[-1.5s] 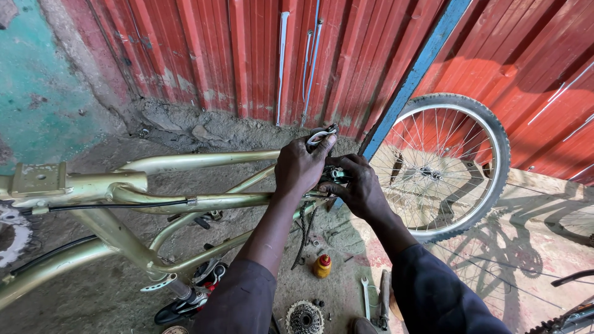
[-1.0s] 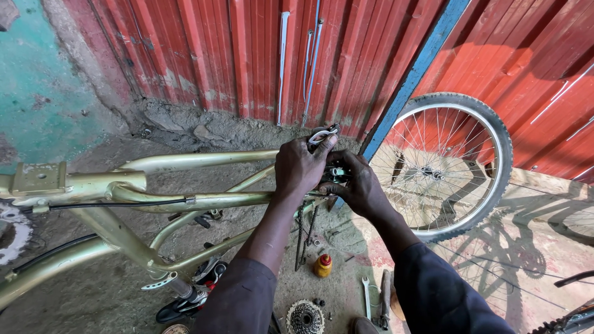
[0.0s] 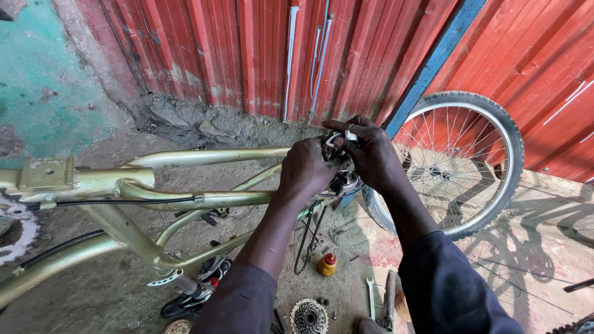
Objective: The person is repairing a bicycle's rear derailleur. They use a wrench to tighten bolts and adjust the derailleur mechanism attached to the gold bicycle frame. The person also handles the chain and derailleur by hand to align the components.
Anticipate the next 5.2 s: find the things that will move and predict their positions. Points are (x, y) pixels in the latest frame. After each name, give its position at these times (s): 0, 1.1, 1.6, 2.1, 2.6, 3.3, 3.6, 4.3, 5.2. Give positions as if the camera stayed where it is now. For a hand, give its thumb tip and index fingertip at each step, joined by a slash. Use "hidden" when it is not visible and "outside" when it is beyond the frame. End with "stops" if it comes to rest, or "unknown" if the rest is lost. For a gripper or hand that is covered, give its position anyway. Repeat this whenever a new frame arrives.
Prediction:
small silver wrench: (351, 135) (347, 130) (347, 131) (348, 132) (343, 137) hidden hidden hidden (371, 134)
left hand: (336, 156)/(327, 157) (325, 184)/(327, 181) (327, 183)/(330, 184) (332, 184)/(330, 189) (322, 162)/(329, 183) (328, 176)/(331, 188) (322, 189)/(315, 188) (325, 183)/(323, 183) (332, 181)/(325, 189)
right hand: (332, 141)/(324, 123) (328, 138)/(320, 123) (327, 139)/(323, 132) (328, 140)/(321, 127) (323, 149)/(317, 123) (321, 151)/(315, 125) (322, 151)/(318, 125) (320, 151)/(317, 126) (345, 142)/(349, 123)

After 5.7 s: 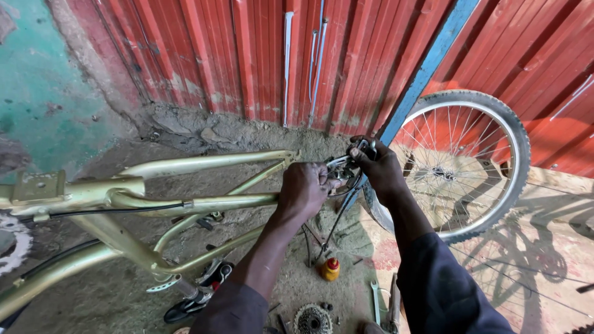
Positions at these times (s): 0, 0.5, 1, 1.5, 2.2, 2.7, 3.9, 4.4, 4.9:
rear derailleur: (344, 168) (342, 166) (346, 164) (344, 164) (344, 160) (345, 165) (341, 164) (332, 167) (335, 164)
small silver wrench: (372, 147) (366, 164) (359, 170) (362, 168) (360, 168) (355, 170) (349, 172) (329, 161) (331, 142)
left hand: (331, 184)/(317, 190) (332, 183)/(316, 190) (331, 178)/(314, 188) (334, 177)/(320, 188) (330, 170)/(313, 178) (330, 170)/(314, 183) (333, 170)/(316, 181) stops
right hand: (349, 152)/(352, 140) (341, 167)/(352, 160) (336, 181)/(343, 168) (336, 174)/(348, 170) (331, 176)/(345, 169) (338, 179)/(347, 169) (346, 169)/(345, 165) (334, 168)/(332, 163) (315, 125)/(320, 134)

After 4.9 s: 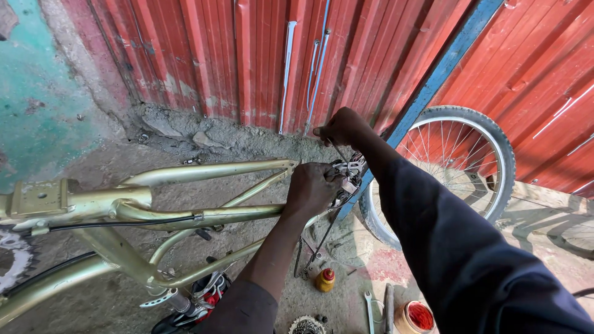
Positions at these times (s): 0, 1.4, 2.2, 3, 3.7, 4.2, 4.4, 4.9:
small silver wrench: (338, 151) (381, 182) (378, 188) (367, 176) (346, 151) (361, 117) (391, 173) (365, 174)
left hand: (340, 178)/(324, 187) (345, 180)/(328, 190) (347, 183)/(328, 191) (351, 178)/(340, 179) (349, 182)/(340, 178) (350, 180)/(340, 173) (352, 180)/(339, 173) (341, 186)/(332, 177)
right hand: (322, 133)/(327, 142) (412, 197)/(394, 191) (399, 215)/(388, 206) (361, 172)/(359, 168) (324, 121)/(324, 139) (349, 129)/(362, 136) (376, 177)/(371, 180) (352, 179)/(354, 184)

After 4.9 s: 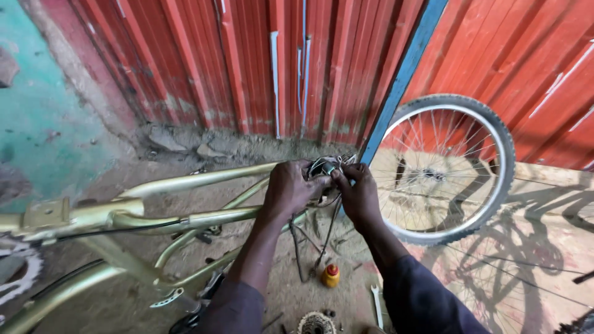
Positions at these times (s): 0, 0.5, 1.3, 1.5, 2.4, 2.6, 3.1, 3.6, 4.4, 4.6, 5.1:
rear derailleur: (328, 170) (327, 175) (341, 170) (341, 172) (342, 172) (342, 171) (343, 170) (342, 170) (331, 169) stops
small silver wrench: (344, 167) (351, 160) (365, 167) (365, 167) (365, 165) (366, 165) (368, 165) (368, 164) (348, 165) (345, 168) (354, 163)
left hand: (320, 181)/(312, 173) (248, 218)/(246, 215) (251, 214)/(248, 209) (244, 210)/(243, 207) (248, 212)/(245, 215) (244, 209)/(243, 213) (244, 216)/(243, 215) (242, 212)/(243, 215) (306, 152)/(317, 160) (317, 127)/(327, 151) (336, 145)/(327, 168)
right hand: (332, 174)/(335, 178) (327, 179)/(334, 168) (352, 165)/(350, 173) (351, 165)/(349, 172) (349, 164)/(350, 173) (350, 163)/(352, 173) (354, 162)/(353, 171) (354, 162)/(353, 171) (330, 178)/(344, 171) (331, 181)/(344, 170) (351, 168)/(352, 165)

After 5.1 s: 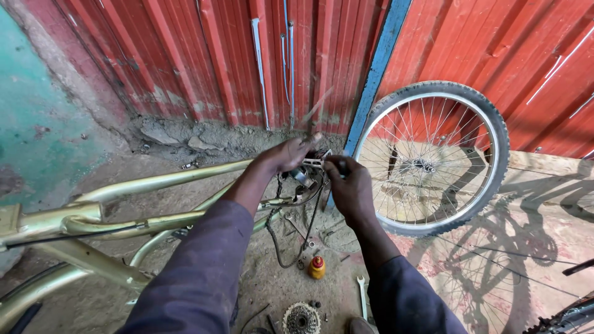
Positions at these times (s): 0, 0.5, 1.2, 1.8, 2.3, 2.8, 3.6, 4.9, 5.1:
rear derailleur: (306, 169) (299, 165) (284, 174) (278, 177) (277, 179) (277, 183) (278, 186) stops
small silver wrench: (327, 158) (323, 151) (318, 151) (319, 171) (309, 173) (308, 178) (309, 186) (337, 172) (296, 266)
left hand: (311, 138)/(303, 163) (282, 145)/(296, 149) (259, 140)/(265, 150) (259, 142)/(269, 163) (256, 143)/(267, 164) (258, 145)/(268, 166) (257, 149)/(265, 166) (255, 143)/(268, 163) (265, 142)/(275, 158)
right hand: (324, 164)/(325, 160) (311, 160)/(305, 158) (332, 140)/(320, 146) (323, 170)/(331, 185) (307, 167)/(328, 173) (306, 177)/(325, 187) (324, 185)/(327, 195) (334, 172)/(326, 180) (305, 248)/(297, 262)

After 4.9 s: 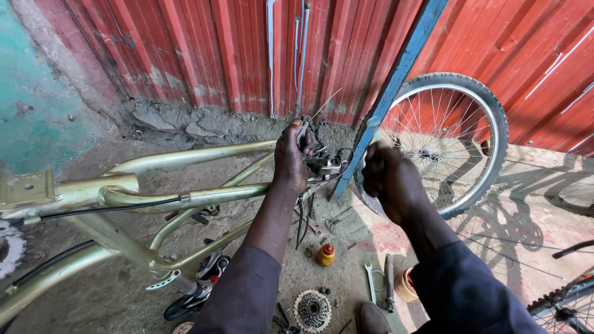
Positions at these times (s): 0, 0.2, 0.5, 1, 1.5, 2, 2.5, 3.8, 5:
rear derailleur: (321, 159) (322, 162) (319, 156) (326, 134) (333, 138) (335, 140) (337, 142) (346, 135) (355, 138)
small silver wrench: (379, 148) (333, 241) hidden hidden hidden hidden hidden hidden hidden
black-handled screwdriver: hidden hidden hidden hidden hidden (290, 300) hidden (346, 67) (352, 76)
left hand: (297, 118)/(309, 140) (308, 117)/(315, 134) (291, 114)/(311, 131) (305, 120)/(316, 128) (329, 127)/(322, 132) unknown
right hand: (375, 149)/(368, 156) (342, 224)/(333, 238) (325, 216)/(319, 215) (313, 162)/(312, 143) (322, 164)/(325, 158) (340, 201)/(338, 200) outside (398, 67)/(393, 71) (403, 73)/(378, 65)

